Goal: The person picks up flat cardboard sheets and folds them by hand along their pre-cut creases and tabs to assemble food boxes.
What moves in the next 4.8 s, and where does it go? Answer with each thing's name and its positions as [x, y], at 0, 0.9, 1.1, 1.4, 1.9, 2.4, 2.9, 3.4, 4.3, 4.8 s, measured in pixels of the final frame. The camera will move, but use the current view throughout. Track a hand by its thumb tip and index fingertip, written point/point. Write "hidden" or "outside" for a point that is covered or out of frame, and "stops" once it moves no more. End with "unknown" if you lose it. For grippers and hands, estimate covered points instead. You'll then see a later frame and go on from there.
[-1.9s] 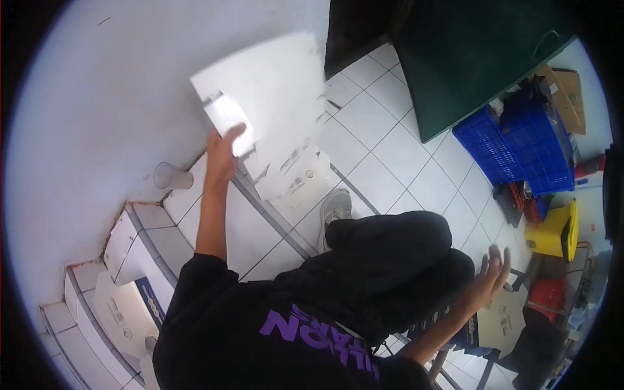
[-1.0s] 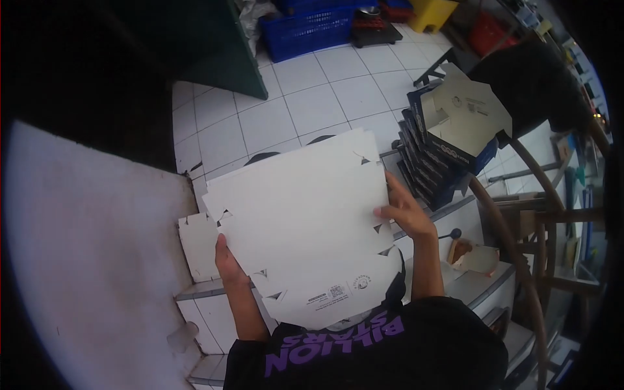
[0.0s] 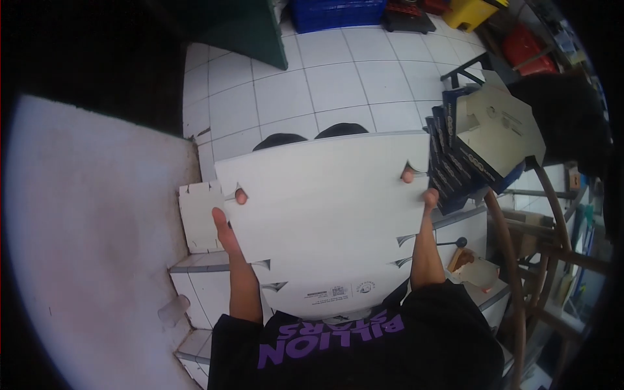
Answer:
stack of flat white cardboard box blanks: [324, 222] [302, 205] [301, 197] [297, 183] [307, 191] [325, 174] [314, 207] [303, 220] [307, 208] [303, 202]
left hand: [209, 212]/[235, 206] [266, 208]/[242, 192] [265, 199]/[238, 189] [289, 209]/[244, 190] [279, 207]/[244, 189] [304, 178]/[246, 169] [214, 197]/[211, 175] [196, 187]/[214, 183] [281, 196]/[258, 174] [277, 164]/[263, 164]
right hand: [434, 201]/[413, 175] [356, 185]/[390, 161] [339, 181]/[384, 158] [322, 178]/[369, 162] [359, 190]/[374, 148] [364, 199]/[383, 157] [378, 136]/[379, 119] [428, 135]/[401, 141] [358, 163]/[349, 146] [337, 142]/[347, 132]

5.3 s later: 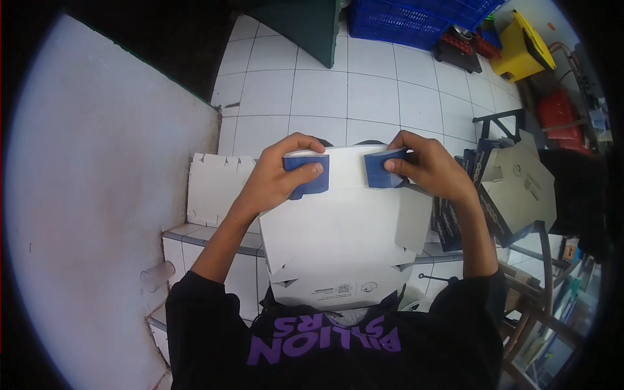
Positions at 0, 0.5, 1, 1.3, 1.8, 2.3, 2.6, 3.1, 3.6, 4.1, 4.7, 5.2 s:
stack of flat white cardboard box blanks: [343, 224] [337, 223] [334, 239] [334, 237] [330, 234] [323, 220] [324, 218] [322, 223] [319, 224] [319, 225] [320, 224] [309, 230]
left hand: [325, 173]/[320, 146] [242, 235]/[254, 221] [218, 283]/[260, 256] [231, 292]/[265, 260] [287, 307]/[294, 266] [309, 286]/[307, 266] [318, 274]/[315, 262] [291, 300]/[296, 266] [285, 302]/[285, 267] [290, 304]/[289, 267] [296, 299]/[293, 266] [284, 286]/[288, 282]
right hand: [388, 166]/[396, 157] [426, 233]/[420, 224] [435, 258]/[411, 247] [425, 263]/[399, 252] [421, 286]/[404, 265] [388, 273]/[386, 253] [379, 265]/[371, 241] [420, 254]/[424, 226] [381, 160]/[394, 135] [357, 185]/[368, 122] [391, 111]/[406, 62] [374, 194]/[343, 133]

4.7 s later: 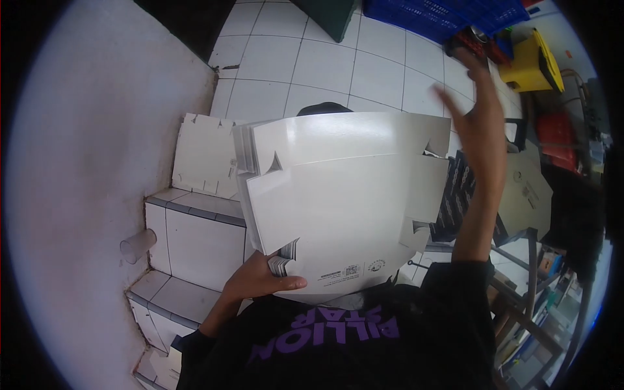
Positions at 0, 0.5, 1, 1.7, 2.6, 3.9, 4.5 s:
stack of flat white cardboard box blanks: [341, 200] [315, 208] [199, 184] [209, 162] [218, 159] stops
single white and blue cardboard box blank: hidden hidden hidden hidden hidden [218, 68] [225, 161]
left hand: [305, 281]/[299, 243] [288, 265]/[290, 260] [196, 230]/[203, 214] [213, 185]/[214, 188] [210, 178]/[205, 187] [177, 88]/[176, 82] [218, 190]/[205, 193]
right hand: [433, 95]/[458, 53] [400, 175]/[384, 106] [484, 112]/[491, 87] [430, 138]/[442, 122] [428, 134]/[436, 121] [424, 145]/[434, 126] [416, 138]/[426, 121]

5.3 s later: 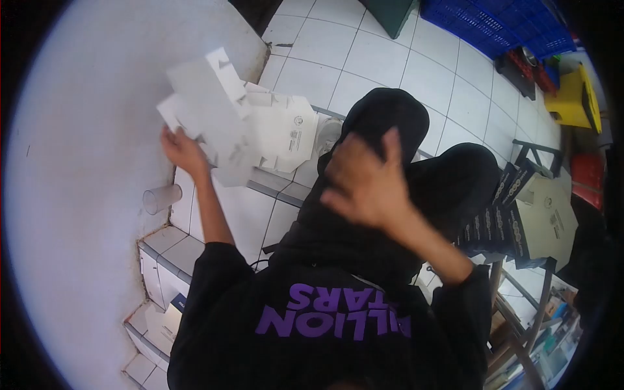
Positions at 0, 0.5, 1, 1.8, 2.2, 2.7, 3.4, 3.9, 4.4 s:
single white and blue cardboard box blank: [210, 115] [141, 95] [158, 101] [278, 56] [407, 79] [413, 99] [403, 17] [440, 3] [487, 46]
left hand: [179, 129]/[168, 126] [91, 181]/[79, 178] [102, 178]/[92, 171] [151, 96]/[155, 77] [304, 45]/[303, 36] [410, 36]/[412, 37] [248, 8]/outside [476, 9]/outside outside
right hand: [339, 184]/[338, 165] [363, 148]/[373, 130] [411, 118]/[432, 115] [443, 136]/[458, 120] [531, 86]/[512, 65] [503, 67]/[488, 66] [524, 103]/[529, 81] unknown

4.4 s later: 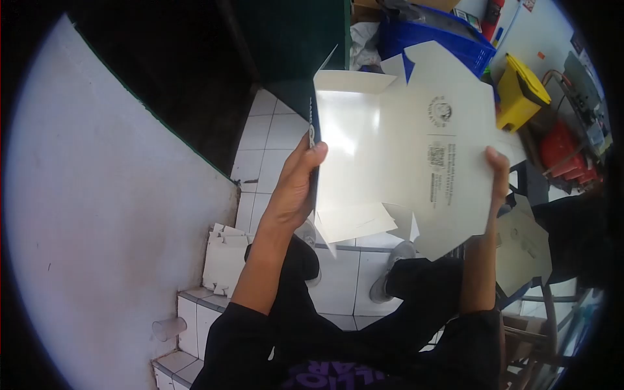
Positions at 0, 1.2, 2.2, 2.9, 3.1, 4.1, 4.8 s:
single white and blue cardboard box blank: [395, 151] [376, 127] [357, 193] [355, 191] [340, 166] [289, 80] [338, 115]
left hand: [322, 142]/[330, 134] [274, 151]/[296, 144] [319, 145]/[312, 136] [291, 185]/[286, 172] [294, 193]/[290, 174] [220, 187]/[262, 150] [299, 151]/[330, 131]
right hand: [483, 153]/[463, 134] [432, 186]/[419, 166] [343, 220]/[352, 212] [330, 199]/[337, 195] [343, 175]/[344, 172] [294, 273]/[271, 206] [357, 214]/[350, 175]

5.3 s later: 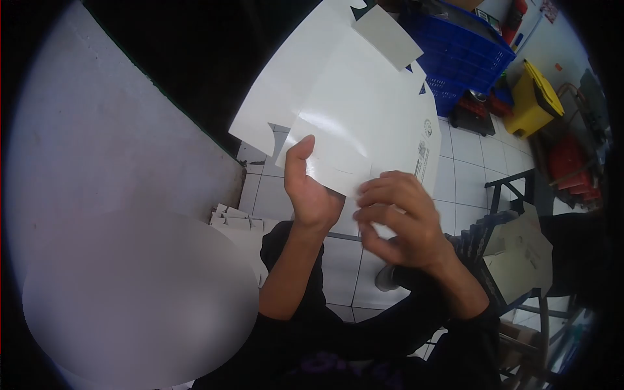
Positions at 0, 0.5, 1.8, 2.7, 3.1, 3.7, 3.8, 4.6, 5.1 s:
single white and blue cardboard box blank: [346, 112] [361, 114] [429, 157] [417, 174] [416, 174] [414, 163] [416, 158] [445, 153] [461, 171]
left hand: [295, 142]/[329, 122] [299, 135]/[347, 113] [401, 190]/[415, 145] [402, 197]/[393, 132] [398, 188]/[390, 128] [396, 180]/[386, 127] [398, 184]/[387, 132] [437, 209]/[407, 131] [435, 202]/[419, 149]
right hand: [368, 228]/[362, 208] [375, 231]/[383, 213] [443, 164]/[447, 128] [424, 168]/[429, 155] [430, 167]/[432, 154] [407, 186]/[410, 163] [409, 186]/[409, 167] [440, 186]/[478, 123] [493, 155]/[482, 140]

